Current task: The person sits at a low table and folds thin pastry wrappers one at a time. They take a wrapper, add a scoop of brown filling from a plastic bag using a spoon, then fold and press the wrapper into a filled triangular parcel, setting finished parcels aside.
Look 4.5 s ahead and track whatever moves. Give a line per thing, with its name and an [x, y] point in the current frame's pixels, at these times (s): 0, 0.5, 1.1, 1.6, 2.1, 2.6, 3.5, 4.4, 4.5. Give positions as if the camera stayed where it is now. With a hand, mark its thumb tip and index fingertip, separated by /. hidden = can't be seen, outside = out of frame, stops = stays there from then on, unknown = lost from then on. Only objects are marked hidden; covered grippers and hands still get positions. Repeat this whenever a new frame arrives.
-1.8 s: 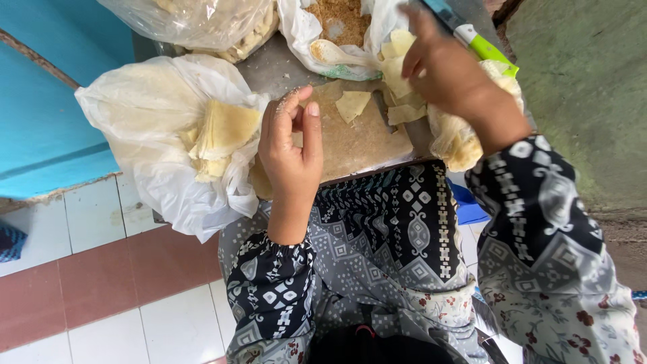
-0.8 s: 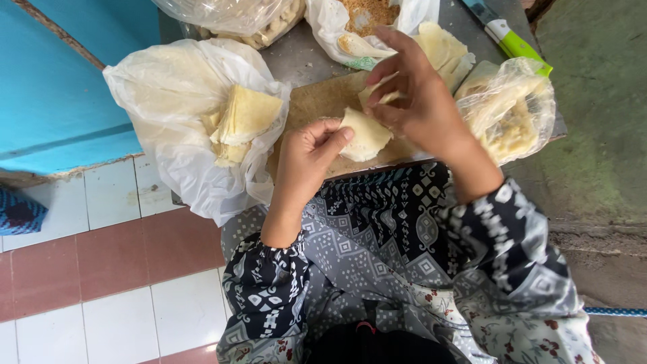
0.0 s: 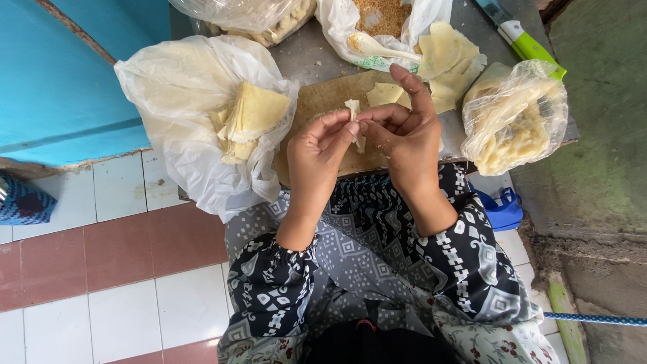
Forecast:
thin pastry wrapper: [355, 121] [327, 116] [352, 127] [357, 131] [353, 138] stops
thin pastry wrapper: hidden [431, 104] [451, 49] [451, 49] [451, 49] [451, 49] [451, 49] hidden hidden
small pastry wrapper scrap: [385, 95] [385, 95] [385, 95] [385, 95] [380, 95] [357, 131] [415, 104] hidden hidden
left hand: [352, 127]/[350, 113] [304, 114]/[305, 104] [330, 122]/[338, 118] [333, 132]/[334, 121] [337, 132]/[328, 113] [335, 140]/[329, 125] [328, 137]/[328, 119] [334, 142]/[331, 130] [333, 143]/[329, 132]
right hand: [365, 125]/[395, 71] [458, 83]/[466, 63] [384, 126]/[390, 85] [384, 123]/[392, 79] [392, 89]/[407, 31] [373, 134]/[385, 83] [424, 103]/[427, 59] [349, 154]/[352, 97] [360, 163]/[358, 105]

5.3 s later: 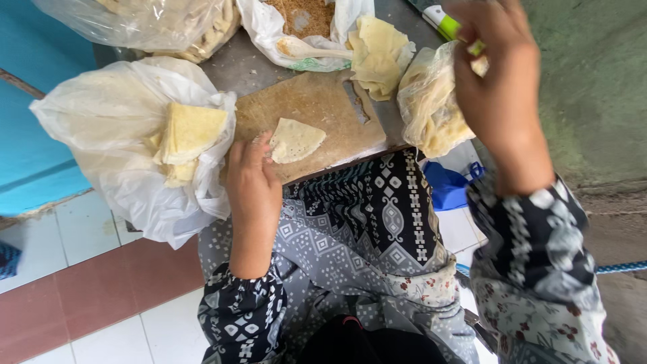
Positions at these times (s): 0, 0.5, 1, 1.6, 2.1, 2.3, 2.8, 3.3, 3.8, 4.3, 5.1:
small pale plastic spoon: [306, 50] [306, 50] [306, 50] [306, 50] [333, 31] [342, 25] outside [332, 5] [319, 120] [303, 137] [304, 6]
thin pastry wrapper: [295, 140] [295, 140] [295, 140] [291, 133] [304, 129] [304, 129] [304, 129] [304, 129] [299, 131] [303, 124] [304, 128]
left hand: [265, 161]/[267, 134] [274, 152]/[262, 134] [279, 142]/[273, 140] [282, 140]/[271, 143] [284, 134]/[274, 123] [282, 135]/[269, 122] [278, 137]/[267, 120] [278, 138]/[264, 119] [275, 137]/[260, 118] [280, 136]/[263, 115] [289, 138]/[277, 118]
right hand: [471, 57]/[462, 32] [456, 168]/[447, 133] [418, 138]/[389, 120] [311, 131]/[277, 110] [351, 38]/outside [342, 52]/[338, 1] outside outside [351, 110]/[367, 59] [336, 172]/[311, 156] [337, 67]/outside

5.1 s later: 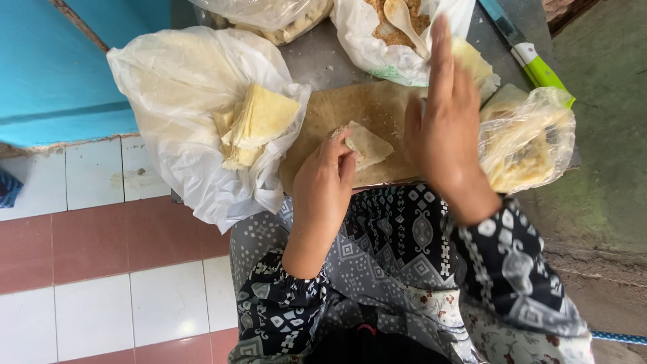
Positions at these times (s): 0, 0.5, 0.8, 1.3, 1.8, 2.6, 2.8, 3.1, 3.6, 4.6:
thin pastry wrapper: [367, 146] [355, 143] [354, 143] [356, 145] [358, 140] [352, 137] [354, 138] [351, 136] [357, 134] [349, 146]
left hand: [353, 154]/[347, 132] [353, 155]/[348, 149] [354, 157]/[345, 143] [352, 176]/[349, 161] [352, 146]/[344, 143] [350, 143]/[344, 139] [348, 151]/[345, 143] [345, 143]/[344, 138] [348, 144]/[352, 122] [342, 172]/[341, 144]
right hand: [422, 94]/[457, 30] [375, 136]/[400, 63] [366, 150]/[380, 74] [371, 164]/[380, 115] [370, 148]/[408, 81] [359, 142]/[369, 66] [369, 140]/[377, 79] [359, 153]/[358, 94] [359, 144]/[373, 82] [366, 157]/[365, 116]

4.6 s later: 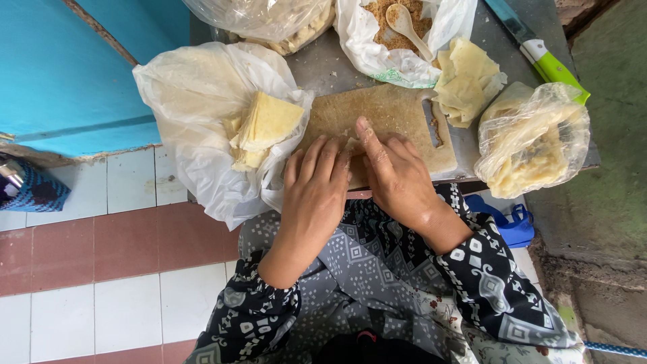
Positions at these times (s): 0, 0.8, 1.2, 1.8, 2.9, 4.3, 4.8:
thin pastry wrapper: [354, 148] [307, 41] hidden hidden hidden hidden hidden
thin pastry wrapper: hidden hidden hidden [452, 73] [470, 66] [370, 173] [358, 176]
left hand: [346, 173]/[345, 145] [142, 100]/[117, 69] [106, 115]/[72, 93] [307, 107]/[282, 84] [406, 112]/[415, 102] [360, 171]/[357, 161] [348, 165]/[350, 155]
right hand: [369, 158]/[364, 117] [339, 58]/outside outside [456, 122]/[457, 45] [498, 54]/outside [381, 173]/[397, 96] [372, 182]/[390, 114]

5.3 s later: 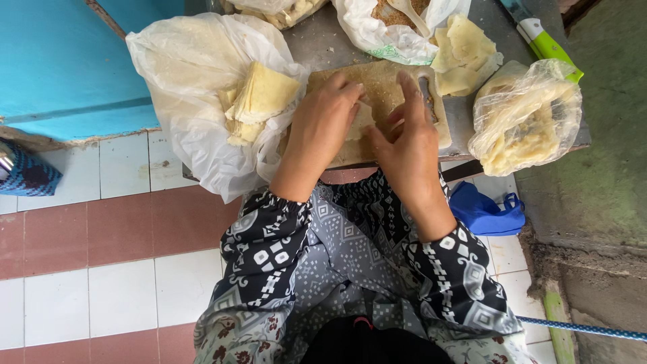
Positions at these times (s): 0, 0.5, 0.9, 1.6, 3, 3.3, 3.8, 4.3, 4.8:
small pale plastic spoon: [407, 10] [407, 10] [407, 10] [407, 10] [400, 1] outside [406, 45] [371, 121] [367, 122]
thin pastry wrapper: [361, 119] [353, 116] [346, 120] [350, 123] [355, 116] stops
left hand: [356, 105]/[359, 86] [337, 126]/[324, 118] [341, 126]/[326, 123] [335, 128]/[323, 128] [339, 131]/[335, 113] [337, 129]/[330, 107] [336, 127]/[327, 104] [337, 125]/[326, 100] [343, 123]/[329, 94]
right hand: [377, 135]/[404, 81] [391, 140]/[365, 115] [374, 125]/[346, 93] [377, 131]/[346, 98] [432, 22]/outside [418, 12]/outside [459, 52]/[475, 25] [409, 148]/[426, 118] [402, 163]/[403, 149]

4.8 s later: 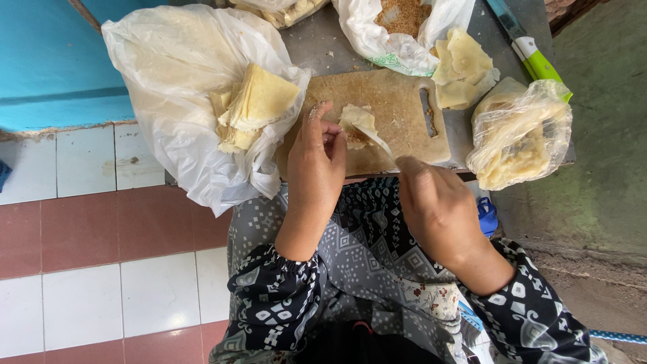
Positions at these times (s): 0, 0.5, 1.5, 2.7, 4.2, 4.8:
small pale plastic spoon: [372, 136] [398, 45] stops
left hand: [341, 133]/[329, 103] [347, 139]/[343, 109] [349, 139]/[346, 118] [351, 141]/[351, 132] [351, 130]/[343, 128] [348, 128]/[341, 127]
right hand: [404, 178]/[407, 165] [432, 72]/[452, 15] [361, 122]/[378, 56] [376, 148]/[382, 69] [360, 125]/[386, 48] [361, 126]/[379, 54]

